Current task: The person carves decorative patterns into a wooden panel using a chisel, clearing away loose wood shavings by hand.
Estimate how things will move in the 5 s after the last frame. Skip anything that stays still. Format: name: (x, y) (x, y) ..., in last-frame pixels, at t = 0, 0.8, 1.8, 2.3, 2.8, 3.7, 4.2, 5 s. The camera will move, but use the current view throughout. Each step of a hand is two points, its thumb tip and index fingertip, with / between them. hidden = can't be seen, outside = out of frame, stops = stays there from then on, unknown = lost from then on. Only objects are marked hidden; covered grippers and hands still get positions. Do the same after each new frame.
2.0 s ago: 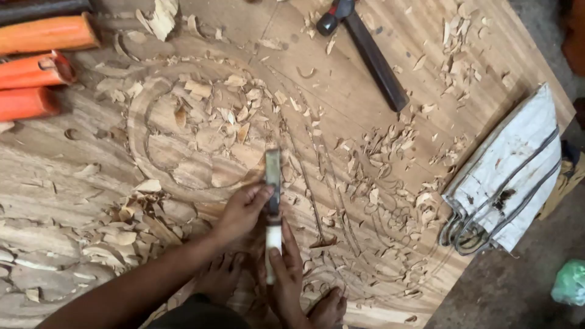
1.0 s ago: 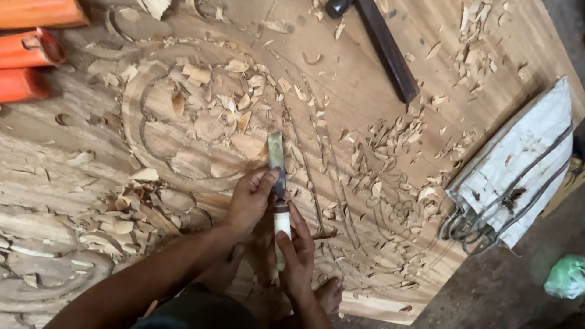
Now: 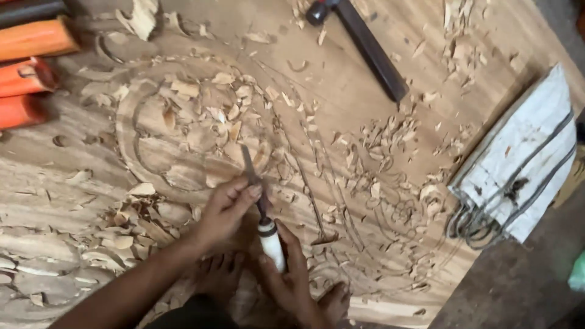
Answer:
white-handled chisel: (264, 220) (254, 223) (260, 217) (261, 214) (262, 209) (269, 212) (259, 221) (274, 208)
left hand: (256, 191)/(269, 190) (267, 192)/(252, 190) (267, 186)/(250, 200) (262, 180)/(254, 189) (264, 174)/(261, 182) (265, 183)/(259, 191) (251, 189)/(249, 195) (266, 174)/(263, 180)
right hand: (264, 257)/(277, 223) (251, 252)/(261, 223) (260, 246)/(267, 218) (261, 242)/(267, 215) (260, 238)/(267, 210) (273, 241)/(275, 213) (273, 232)/(276, 204) (278, 235)/(282, 207)

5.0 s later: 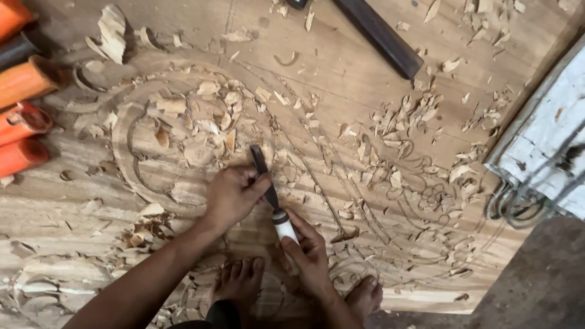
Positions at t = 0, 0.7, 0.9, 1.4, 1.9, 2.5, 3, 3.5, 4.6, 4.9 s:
white-handled chisel: (278, 211) (284, 212) (325, 212) (276, 218) (279, 213) (293, 193) (286, 218) (270, 214) (191, 181) (197, 191)
left hand: (267, 176)/(265, 182) (269, 182)/(267, 191) (278, 210)/(291, 204) (263, 185)/(275, 187) (266, 177)/(277, 177) (269, 163)/(282, 170) (267, 190)/(278, 188) (273, 229)/(307, 217) (212, 182)/(206, 179) (216, 196)/(212, 195)
right hand: (283, 239)/(287, 209) (292, 242)/(296, 215) (323, 245)/(318, 224) (280, 249)/(288, 216) (282, 245)/(289, 211) (305, 220)/(301, 189) (291, 250)/(296, 214) (288, 271)/(287, 221) (286, 249)/(270, 234) (163, 325)/(147, 304)

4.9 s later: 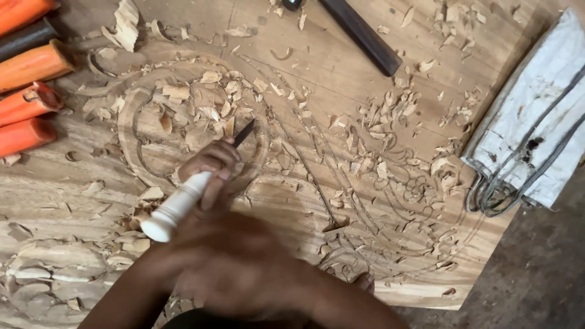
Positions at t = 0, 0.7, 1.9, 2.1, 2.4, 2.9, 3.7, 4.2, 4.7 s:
white-handled chisel: (208, 170) (227, 204) (277, 198) (279, 194) (286, 182) (288, 178) (272, 194) (275, 189) (281, 177)
left hand: (226, 175)/(221, 175) (252, 198)/(248, 193) (273, 167)/(278, 172) (274, 161)/(279, 167) (277, 152)/(283, 157) (273, 147)/(281, 154) (246, 160)/(260, 165) (267, 161)/(276, 160) (270, 147)/(280, 154)
right hand: (184, 278)/(169, 260) (274, 257)/(269, 252) (281, 224)/(282, 200) (284, 219)/(284, 193) (291, 207)/(292, 180) (340, 215)/(327, 184) (272, 228)/(279, 194) (275, 219)/(284, 191) (285, 204)/(291, 176)

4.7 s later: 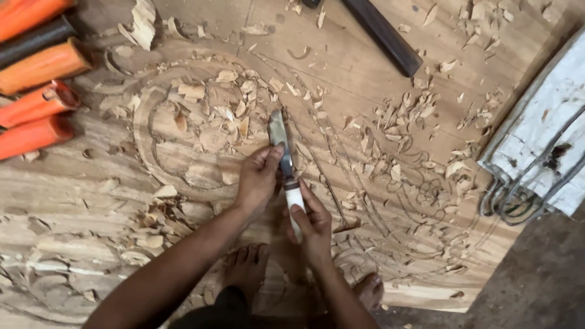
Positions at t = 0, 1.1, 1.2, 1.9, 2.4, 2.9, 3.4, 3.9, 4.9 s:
white-handled chisel: (291, 180) (281, 190) (281, 189) (283, 202) (290, 187) (291, 194) (291, 199) (296, 178) (293, 178)
left hand: (280, 150)/(290, 157) (275, 160)/(285, 165) (272, 159)/(283, 163) (280, 172)/(284, 179) (284, 157)/(288, 165) (274, 156)/(281, 168) (284, 163)/(286, 166) (289, 148)/(290, 155) (283, 143)/(290, 160)
right hand: (294, 208)/(301, 180) (280, 219)/(291, 191) (280, 217)/(291, 189) (284, 229)/(290, 201) (291, 213)/(297, 186) (296, 222)/(300, 191) (294, 223)/(298, 197) (303, 205)/(305, 177) (296, 205)/(302, 174)

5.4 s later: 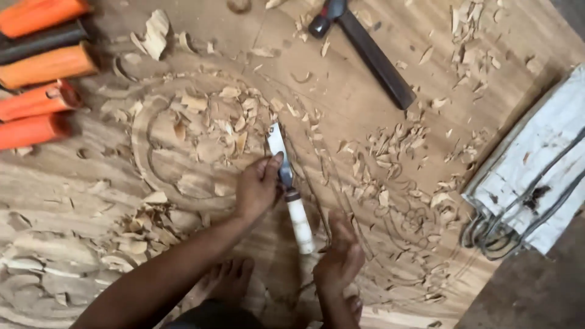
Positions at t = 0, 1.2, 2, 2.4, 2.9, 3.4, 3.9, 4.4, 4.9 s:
white-handled chisel: (291, 190) (304, 170) (283, 184) (349, 92) (341, 86) (339, 104) (321, 156) (271, 216) (266, 216)
left hand: (277, 166)/(284, 166) (277, 146)/(289, 160) (262, 158)/(275, 165) (257, 124)/(237, 105) (178, 183)/(165, 157) (204, 225)/(178, 186) (208, 206)/(213, 193) (260, 191)/(274, 196) (256, 187)/(271, 195)
right hand: (360, 251)/(342, 225) (367, 216)/(370, 182) (302, 210)/(306, 174) (338, 126)/(359, 98) (326, 115)/(335, 96) (325, 137)/(339, 118) (320, 190)/(321, 169) (270, 244)/(277, 209) (262, 244)/(270, 209)

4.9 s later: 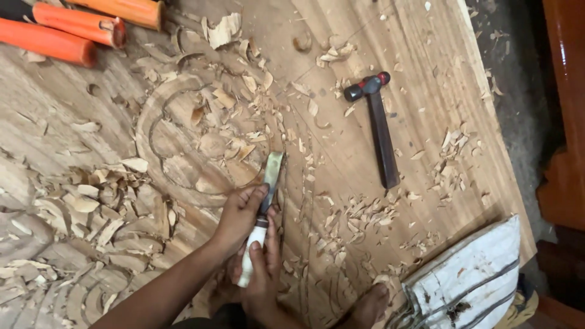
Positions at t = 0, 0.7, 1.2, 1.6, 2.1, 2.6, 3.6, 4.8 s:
white-handled chisel: (262, 218) (279, 207) (287, 197) (288, 193) (299, 183) (309, 199) (265, 213) (254, 216)
left hand: (263, 188)/(273, 201) (274, 179)/(286, 185) (278, 172)/(289, 176) (277, 169)/(288, 175) (285, 163)/(297, 169) (270, 169)/(263, 155) (269, 183)/(254, 186) (271, 188)/(255, 184)
right hand: (255, 243)/(269, 213) (278, 230)/(287, 200) (288, 220)/(294, 188) (320, 223)/(321, 198) (363, 222)/(344, 194) (312, 237)/(318, 205) (264, 235)/(267, 211) (257, 229)/(251, 210)

